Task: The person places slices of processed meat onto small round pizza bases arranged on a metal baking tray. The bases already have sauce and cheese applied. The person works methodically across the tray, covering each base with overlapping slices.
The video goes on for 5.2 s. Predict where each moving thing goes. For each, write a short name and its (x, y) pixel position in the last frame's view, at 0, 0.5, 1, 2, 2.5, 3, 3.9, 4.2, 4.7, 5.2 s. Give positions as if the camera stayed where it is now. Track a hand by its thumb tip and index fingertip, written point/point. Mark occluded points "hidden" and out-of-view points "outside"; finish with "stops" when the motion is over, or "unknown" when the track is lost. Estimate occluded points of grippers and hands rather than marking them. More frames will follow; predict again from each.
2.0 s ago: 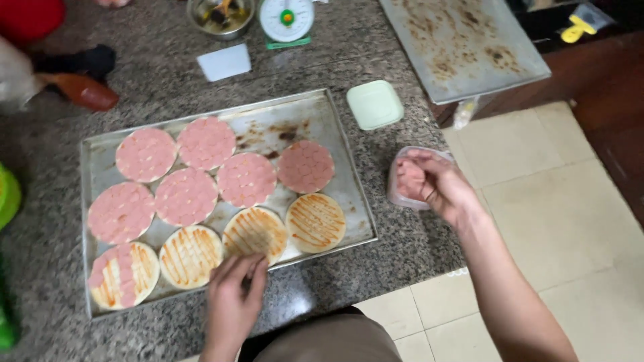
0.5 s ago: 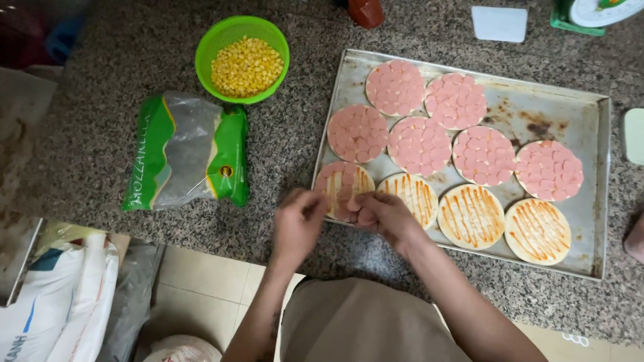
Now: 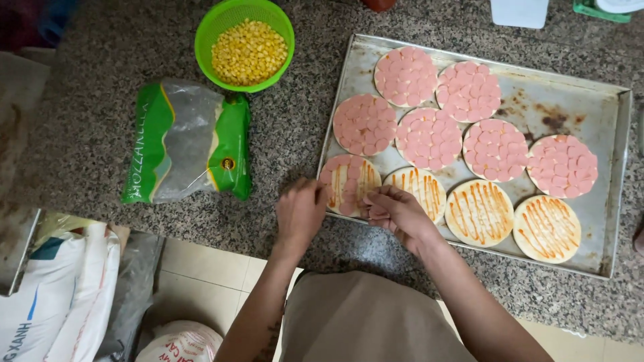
handful of pink meat slices: (375, 211) (374, 209) (371, 214) (378, 214) (363, 215) (373, 208) (367, 208) (375, 195) (380, 186) (380, 188)
left hand: (323, 191)/(323, 192) (323, 183)/(319, 192) (353, 197)/(356, 197) (329, 196)/(325, 208) (348, 195)/(346, 196) (340, 205)/(338, 209) (358, 193)/(356, 193) (334, 167)/(334, 169) (342, 165)/(337, 176) (368, 165)/(359, 171)
right hand: (367, 192)/(366, 193) (369, 189)/(364, 191) (365, 190)/(356, 199) (369, 193)/(366, 200) (357, 197)/(350, 194) (371, 203)/(364, 187) (365, 190)/(357, 193) (366, 191)/(361, 175) (378, 182)/(370, 182) (383, 169)/(370, 180)

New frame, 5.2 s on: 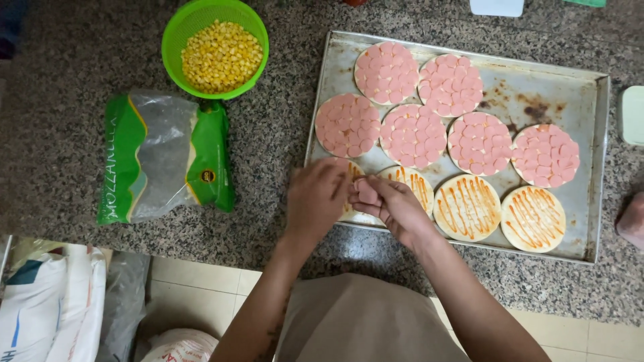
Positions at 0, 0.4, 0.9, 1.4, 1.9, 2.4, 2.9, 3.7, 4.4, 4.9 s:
handful of pink meat slices: (367, 193) (368, 200) (367, 195) (372, 198) (362, 199) (363, 200) (363, 199) (373, 195) (359, 203) (363, 199)
left hand: (353, 172)/(345, 178) (365, 188)/(359, 191) (329, 181)/(326, 185) (326, 184)/(322, 194) (349, 187)/(346, 185) (356, 189)/(352, 186) (351, 189)/(347, 193) (315, 193)/(314, 194) (346, 192)/(346, 188) (340, 190)/(337, 192)
right hand: (369, 174)/(356, 185) (369, 177)/(363, 192) (370, 177)/(360, 187) (372, 184)/(362, 185) (359, 191)/(353, 187) (360, 185)/(354, 189) (358, 182)/(352, 186) (370, 180)/(362, 187) (356, 188)/(349, 191) (360, 182)/(351, 188)

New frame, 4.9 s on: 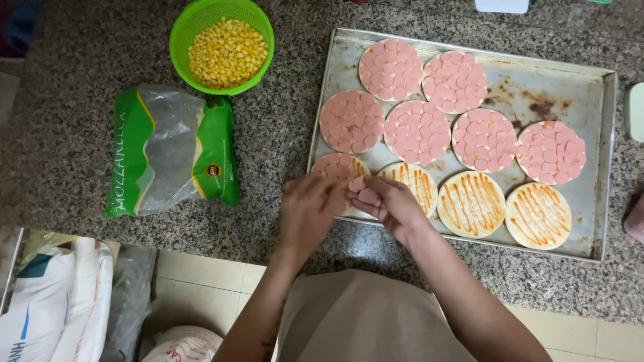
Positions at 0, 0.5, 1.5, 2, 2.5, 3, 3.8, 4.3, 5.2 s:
handful of pink meat slices: (366, 193) (366, 189) (362, 191) (370, 193) (368, 192) (378, 194) (394, 183) (389, 186) (398, 178)
left hand: (344, 183)/(341, 185) (324, 170)/(323, 174) (351, 177)/(356, 182) (311, 181)/(311, 184) (317, 185)/(316, 195) (355, 164)/(353, 170) (361, 158)/(351, 165) (390, 173)/(379, 174) (368, 166)/(362, 173)
right hand: (364, 176)/(355, 183) (363, 180)/(359, 180) (363, 172)/(354, 181) (361, 177)/(358, 180) (363, 184)/(359, 182) (374, 183)/(370, 179) (391, 180)/(387, 170) (391, 171)/(379, 174) (399, 176)/(396, 173)

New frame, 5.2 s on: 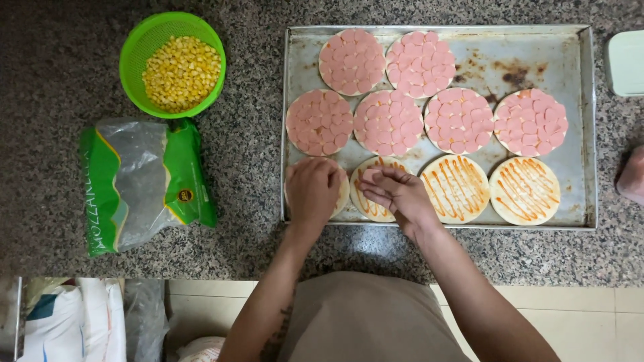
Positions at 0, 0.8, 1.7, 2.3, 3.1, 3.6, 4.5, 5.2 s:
handful of pink meat slices: (371, 178) (365, 184) (369, 185) (349, 198) hidden hidden hidden hidden
left hand: (339, 170)/(335, 178) (350, 174)/(347, 181) (341, 178)/(334, 186) (347, 193)/(343, 186) (343, 199)/(337, 200) (341, 197)/(333, 200) (361, 189)/(353, 190) (488, 211)/(475, 214)
right hand: (371, 176)/(369, 172) (365, 177)/(358, 178) (370, 178)/(366, 177) (351, 196)/(349, 190) (614, 221)/(603, 211) outside outside outside

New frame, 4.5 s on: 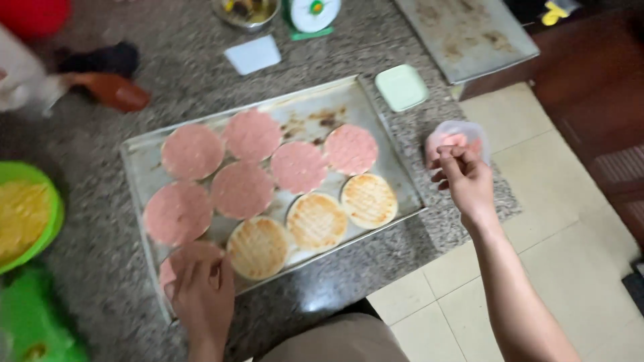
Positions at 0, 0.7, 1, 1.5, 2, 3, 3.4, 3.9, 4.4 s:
handful of pink meat slices: hidden (454, 148) (452, 147) (450, 152) (297, 240) (255, 257) (248, 261) (236, 273) (238, 257)
left hand: (228, 259)/(223, 264) (332, 233)/(326, 239) (339, 232)/(334, 239) (360, 211)/(359, 210) (288, 240)/(286, 244) (208, 288)/(206, 294) (208, 285)/(204, 293) (217, 274)/(215, 271) (180, 272)/(183, 272)
right hand: (444, 154)/(440, 156) (452, 146)/(448, 137) (454, 143)/(449, 148) (452, 150)/(441, 152) (299, 233)/(290, 233) (251, 250)/(249, 249) (240, 251)/(240, 253) (222, 262)/(224, 265) (230, 250)/(230, 252)

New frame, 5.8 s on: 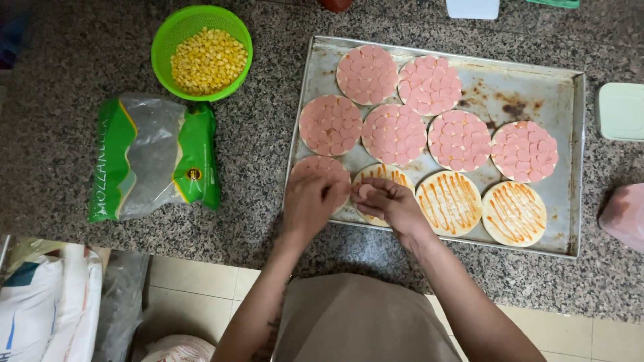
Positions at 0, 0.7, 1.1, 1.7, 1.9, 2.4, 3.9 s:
handful of pink meat slices: (367, 193) (363, 191) (361, 190) (363, 194) (362, 193) (359, 191) (341, 209)
left hand: (337, 183)/(334, 191) (359, 183)/(354, 190) (357, 187)/(354, 184) (364, 193)/(361, 198) (354, 188)/(353, 194) (348, 190)/(344, 198) (329, 207)/(328, 209)
right hand: (367, 191)/(362, 182) (370, 181)/(362, 185) (363, 183)/(361, 188) (364, 179)/(363, 186) (364, 179)/(363, 185) (358, 188)/(362, 183) (342, 205)/(346, 200)

